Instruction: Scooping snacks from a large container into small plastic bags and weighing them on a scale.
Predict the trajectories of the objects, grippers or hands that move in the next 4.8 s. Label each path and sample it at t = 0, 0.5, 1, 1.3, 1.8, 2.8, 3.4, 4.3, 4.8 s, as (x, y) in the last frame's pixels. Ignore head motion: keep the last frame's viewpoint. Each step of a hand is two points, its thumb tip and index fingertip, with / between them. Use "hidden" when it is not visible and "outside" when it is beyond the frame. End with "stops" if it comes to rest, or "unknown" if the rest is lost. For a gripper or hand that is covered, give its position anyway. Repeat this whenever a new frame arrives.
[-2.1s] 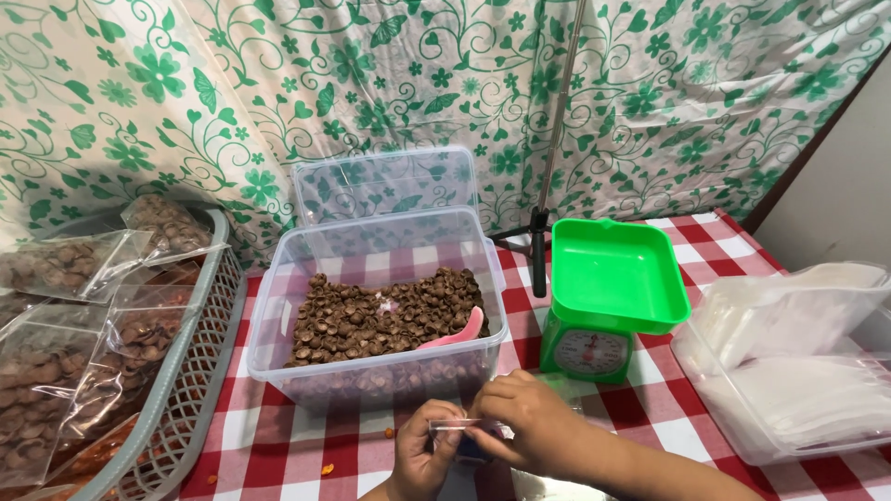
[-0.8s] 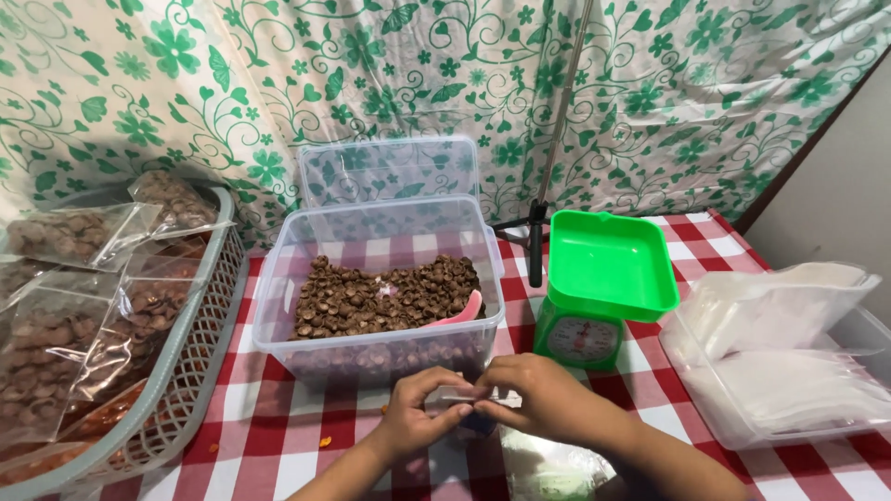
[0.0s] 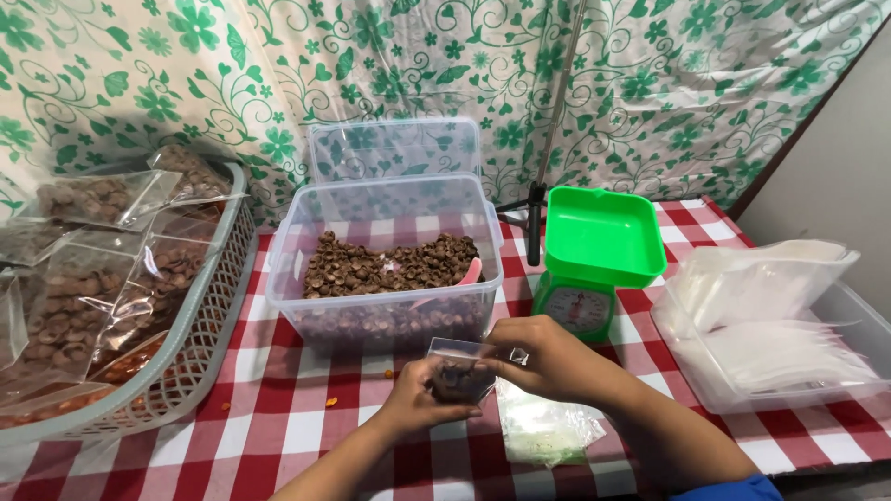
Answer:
small clear bag filled with brown snacks: (462, 374) (454, 391) (423, 409) (324, 396) (39, 128) (70, 204) stops
empty clear zip bag: hidden hidden hidden hidden hidden hidden hidden (538, 395) (472, 379)
left hand: (477, 416)/(470, 371) (470, 431)/(461, 382) (434, 466)/(438, 395) (321, 476)/(317, 369) (86, 443)/(86, 412) (118, 438)/(119, 410) (307, 396)/(306, 363) (511, 363)/(502, 334) (501, 346)/(529, 316)
right hand: (478, 368)/(482, 362) (469, 386)/(475, 378) (432, 392)/(439, 393) (341, 345)/(343, 346) (57, 57)/(50, 41) (80, 199)/(129, 131) (497, 366)/(477, 323) (522, 351)/(522, 349) (504, 326)/(509, 329)

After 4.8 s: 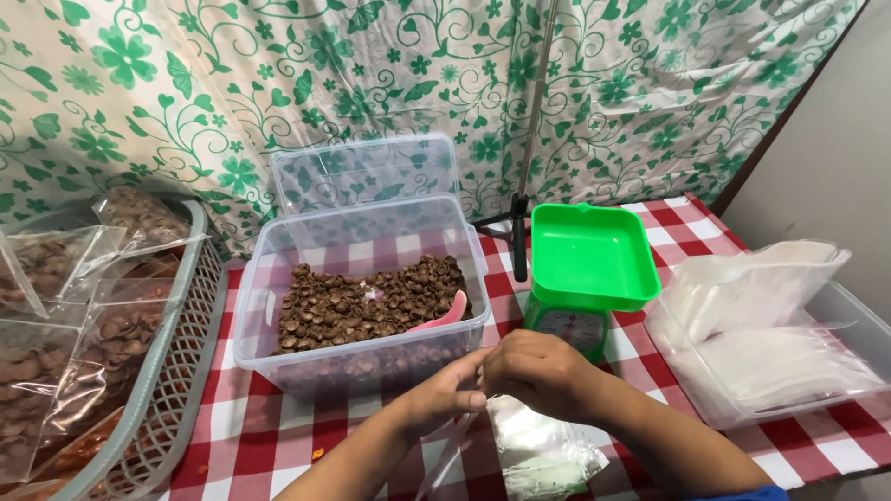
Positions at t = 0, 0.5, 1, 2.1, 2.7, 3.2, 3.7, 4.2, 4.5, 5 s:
empty clear zip bag: (454, 440) (466, 420) (474, 393) (448, 376) (455, 375) (463, 325) (462, 325) (461, 327) (458, 327) (457, 334)
left hand: (483, 399)/(513, 351) (481, 409)/(498, 339) (503, 440)/(490, 340) (469, 384)/(453, 345) (444, 374)/(434, 347) (403, 367)/(382, 310) (394, 349)/(379, 298) (383, 335)/(374, 294) (374, 332)/(369, 300) (374, 327)/(372, 322)
right hand: (484, 384)/(490, 385) (480, 383)/(478, 370) (508, 414)/(488, 409) (473, 407)/(457, 367) (476, 405)/(457, 360) (509, 363)/(499, 317) (504, 365)/(494, 320) stops

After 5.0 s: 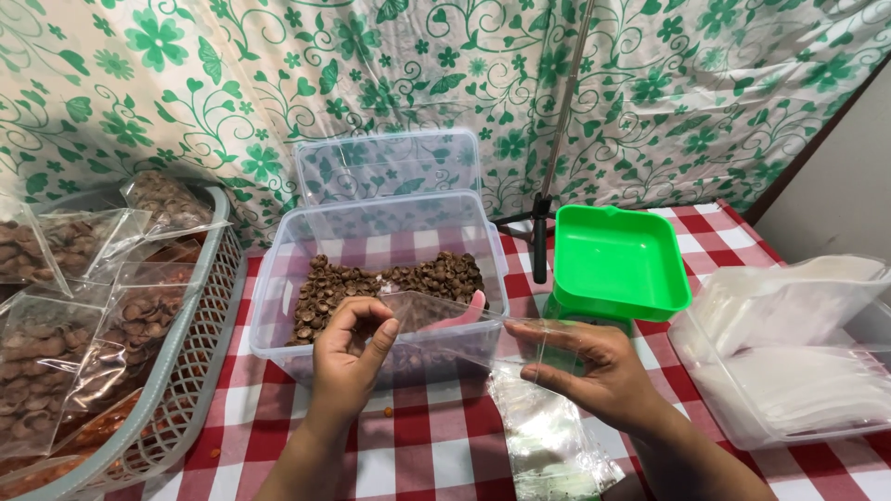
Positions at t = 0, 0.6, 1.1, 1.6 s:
left hand: (391, 323)/(390, 317) (389, 328)/(392, 331) (387, 340)/(384, 345) (387, 332)/(392, 337)

